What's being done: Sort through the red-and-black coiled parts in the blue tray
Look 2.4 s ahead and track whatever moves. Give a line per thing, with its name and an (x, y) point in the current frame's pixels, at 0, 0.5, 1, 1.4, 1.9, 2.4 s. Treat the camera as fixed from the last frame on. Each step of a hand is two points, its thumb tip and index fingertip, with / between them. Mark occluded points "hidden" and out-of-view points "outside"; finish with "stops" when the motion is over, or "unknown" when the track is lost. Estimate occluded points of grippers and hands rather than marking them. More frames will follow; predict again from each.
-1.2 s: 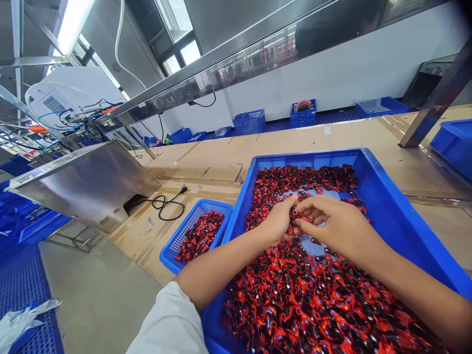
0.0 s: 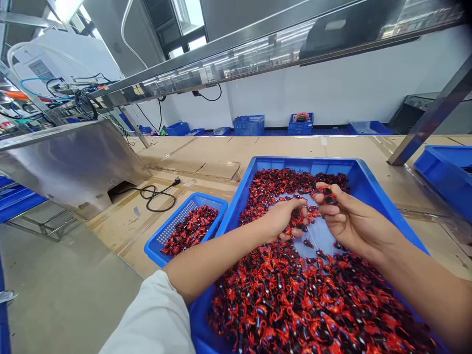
red-and-black coiled part: (327, 194) (327, 210) (331, 194) (337, 196) (338, 205) (338, 214)
left hand: (307, 200)/(306, 215) (307, 203)/(306, 217) (306, 197)/(309, 213) (307, 203)/(314, 222) (302, 194)/(315, 220) (304, 186)/(321, 220)
right hand: (332, 188)/(320, 186) (327, 201)/(316, 199) (332, 195)/(323, 187) (339, 193)/(328, 190) (298, 220)/(297, 214) (303, 212)/(305, 208)

